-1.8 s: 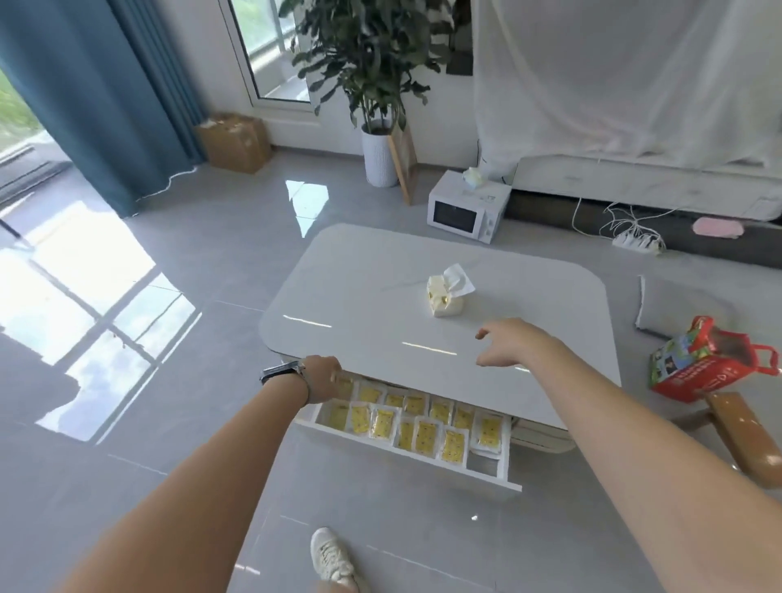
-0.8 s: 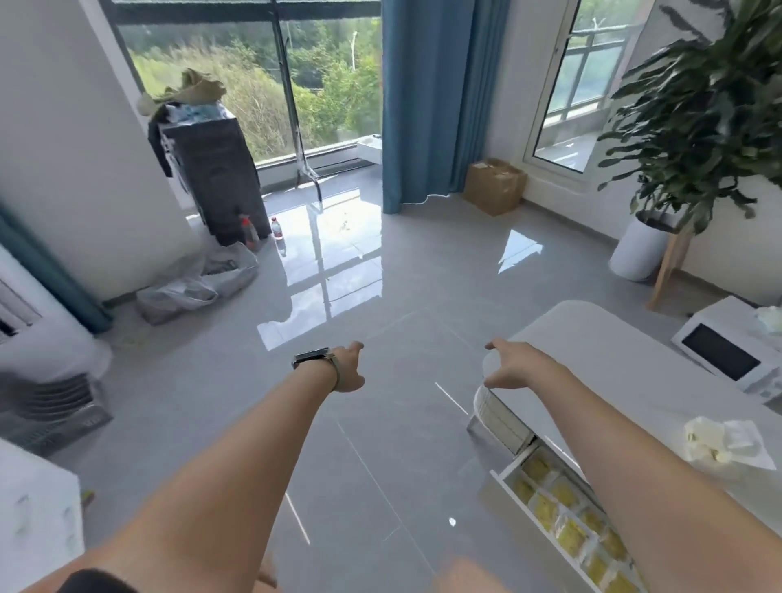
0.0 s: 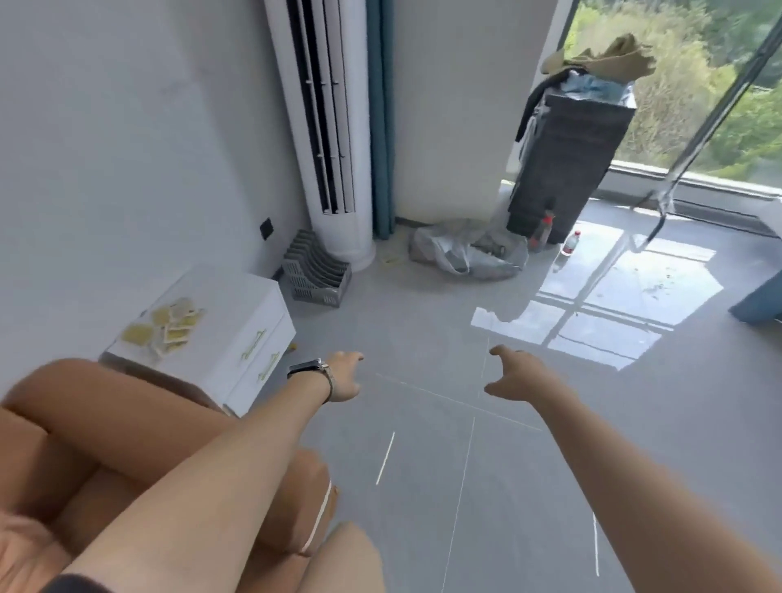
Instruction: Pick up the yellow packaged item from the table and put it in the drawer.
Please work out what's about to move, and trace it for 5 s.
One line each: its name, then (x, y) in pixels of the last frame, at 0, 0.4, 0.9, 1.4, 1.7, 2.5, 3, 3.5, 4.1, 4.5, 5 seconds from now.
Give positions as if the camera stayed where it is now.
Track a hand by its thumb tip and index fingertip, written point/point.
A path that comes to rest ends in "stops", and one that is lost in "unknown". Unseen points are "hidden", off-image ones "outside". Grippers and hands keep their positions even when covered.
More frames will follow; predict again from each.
yellow packet in clear wrapper: hidden hidden (182, 307) (182, 307) (182, 307) (182, 307) (182, 307) (184, 309) (165, 299) (165, 306) (171, 336)
left hand: (357, 384)/(360, 353) (249, 342)/(247, 324) (198, 331)/(194, 324) (190, 313)/(186, 316) (174, 324)/(171, 329) (187, 324)/(184, 327) (190, 334)/(186, 340) (192, 337)/(184, 347) (189, 319)/(182, 329) (166, 306)/(173, 309) (167, 338)/(161, 352)
right hand: (488, 388)/(492, 350) (374, 301)/(372, 278) (291, 262)/(282, 251) (235, 246)/(225, 246) (223, 267)/(218, 268) (213, 301)/(200, 305) (201, 301)/(177, 314) (204, 308)/(180, 312) (172, 297)/(172, 300) (166, 305)/(170, 311) (193, 323)/(171, 319)

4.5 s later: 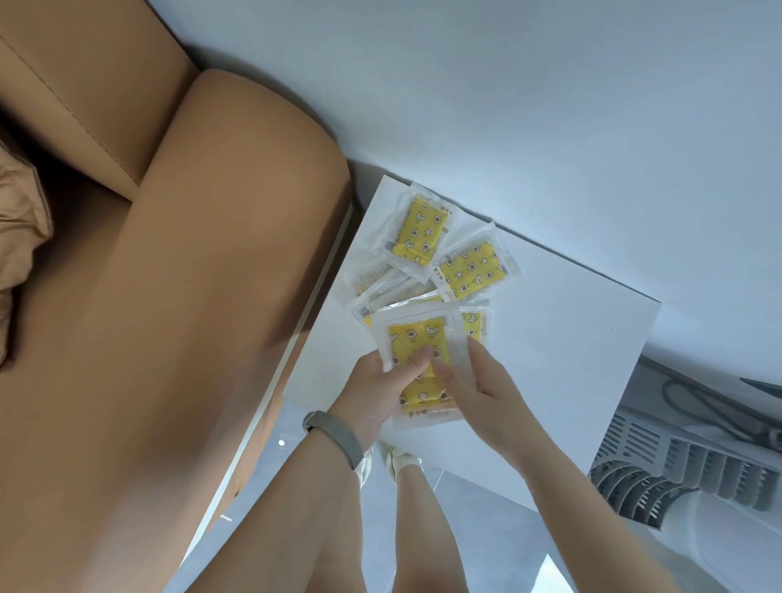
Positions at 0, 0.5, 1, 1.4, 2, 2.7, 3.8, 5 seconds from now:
yellow packet in clear wrapper: (422, 363) (347, 368) (347, 363) (337, 379) (322, 404) (333, 395) (327, 387) hidden
yellow packet in clear wrapper: (474, 325) (447, 332) (442, 349) (372, 350) (311, 358) (321, 352) (313, 346) hidden
yellow packet in clear wrapper: (409, 320) (409, 320) (409, 320) (409, 320) (409, 320) (425, 345) (477, 268) hidden
yellow packet in clear wrapper: (473, 269) (473, 269) (473, 269) (473, 269) (473, 269) (473, 269) (510, 255) hidden
left hand: (433, 350)/(438, 349) (353, 349)/(329, 330) (352, 346)/(365, 335) (373, 336)/(381, 334) (313, 348)/(317, 343) (324, 342)/(326, 336) (316, 336)/(319, 331) unknown
right hand: (429, 356)/(422, 356) (439, 345)/(457, 289) (462, 335)/(454, 343) (387, 346)/(378, 343) (421, 345)/(424, 277) (436, 340)/(438, 331) (469, 259)/(486, 271) unknown

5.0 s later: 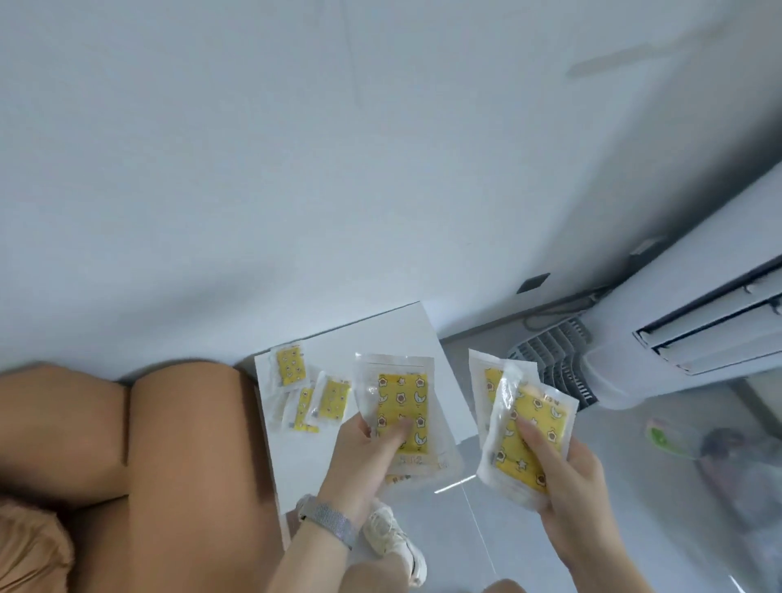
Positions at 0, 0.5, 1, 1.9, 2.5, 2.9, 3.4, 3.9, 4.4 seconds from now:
yellow packet in clear wrapper: (401, 412) outside outside hidden hidden hidden hidden hidden hidden
yellow packet in clear wrapper: (495, 385) outside hidden hidden hidden hidden hidden hidden hidden
left hand: (410, 424)/(418, 412) outside outside unknown
right hand: (520, 427)/(506, 425) outside unknown

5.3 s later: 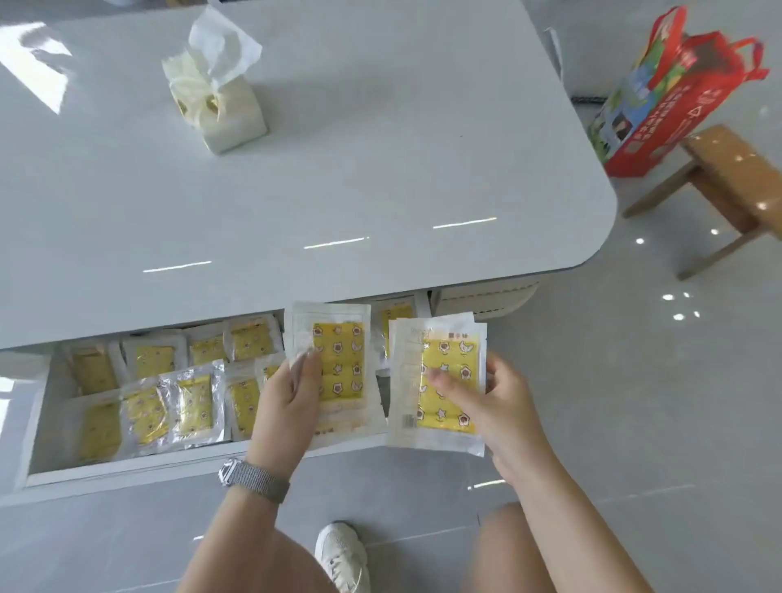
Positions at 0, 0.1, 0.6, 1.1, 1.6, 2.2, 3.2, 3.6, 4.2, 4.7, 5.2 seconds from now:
yellow packet in clear wrapper: (338, 361) (330, 348) (334, 345) (350, 363) (363, 376) (355, 355) (353, 378) (364, 374) (354, 386) hidden hidden
yellow packet in clear wrapper: (447, 384) (415, 367) (408, 353) (404, 360) (395, 369) (373, 342) (385, 356) (393, 347) (385, 362) (394, 363) (402, 360)
yellow packet in clear wrapper: (409, 348) (382, 342) (372, 330) (367, 338) hidden hidden hidden hidden hidden hidden hidden
left hand: (318, 335)/(325, 375) (313, 329)/(314, 360) (319, 340)/(327, 342) (368, 372)/(347, 325) (367, 338)/(379, 317) (364, 330)/(361, 310) (363, 344)/(330, 303) (363, 332)/(352, 327) (345, 335)/(317, 309) (373, 341)/(371, 347) (344, 366)/(338, 348)
right hand: (427, 373)/(440, 359) (397, 362)/(408, 348) (398, 346)/(402, 323) (397, 356)/(392, 338) (389, 355)/(380, 341) (389, 351)/(394, 331) (390, 361)/(386, 352) (395, 355)/(390, 347) (370, 379)/(373, 358) (375, 373)/(377, 357) (388, 369)/(397, 360)

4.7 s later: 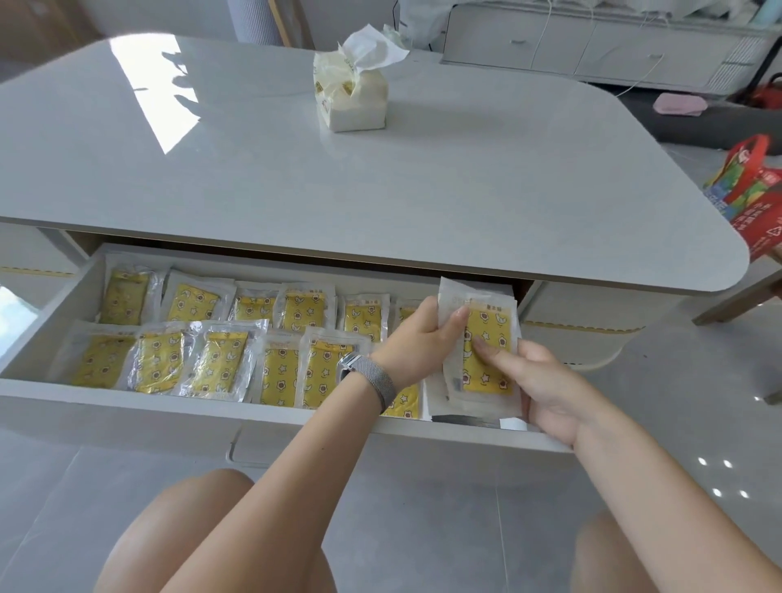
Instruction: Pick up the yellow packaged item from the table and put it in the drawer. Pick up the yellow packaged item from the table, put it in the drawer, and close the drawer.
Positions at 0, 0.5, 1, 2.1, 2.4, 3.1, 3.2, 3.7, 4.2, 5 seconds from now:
yellow packet in clear wrapper: (485, 350) (471, 377) (462, 392) (470, 387) (470, 387) (470, 387) (470, 387) (470, 387) hidden hidden
left hand: (479, 300)/(458, 326) (415, 347)/(404, 336) (426, 364)/(434, 359) (413, 371)/(401, 391) (383, 378)/(362, 395) (298, 356)/(300, 361) (244, 340)/(254, 351) unknown
right hand: (471, 342)/(462, 341) (458, 376)/(465, 375) (472, 384)/(476, 376) (462, 353)/(479, 299) (453, 367)/(456, 357) (481, 375)/(485, 405) (478, 370)/(484, 373) unknown

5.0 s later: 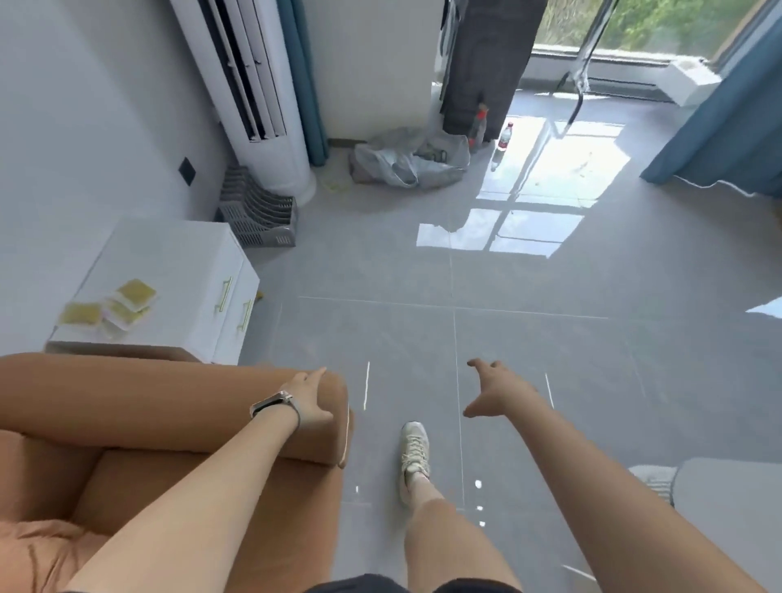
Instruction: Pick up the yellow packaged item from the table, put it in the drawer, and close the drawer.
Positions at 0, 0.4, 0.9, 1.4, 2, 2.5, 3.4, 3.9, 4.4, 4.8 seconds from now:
yellow packets in clear wrappers: (131, 300) (131, 300) (131, 300) (131, 300) (131, 300) (136, 291) (136, 307) (133, 296) (118, 321) (118, 334)
left hand: (332, 415)/(324, 366) (314, 323)/(293, 304) (246, 275)/(224, 269) (184, 263)/(168, 267) (178, 269)/(168, 278) (147, 281)/(123, 303) (141, 302)/(126, 317) (141, 293)/(105, 305) (116, 311)/(113, 316) (116, 324)/(111, 331)
right hand: (465, 411)/(470, 359) (414, 279)/(406, 254) (321, 195)/(304, 188) (218, 172)/(203, 173) (176, 245)/(169, 246) (177, 261)/(160, 267) (183, 268)/(173, 269) (179, 269)/(176, 267) (119, 286)/(121, 281) (80, 324)/(69, 297)

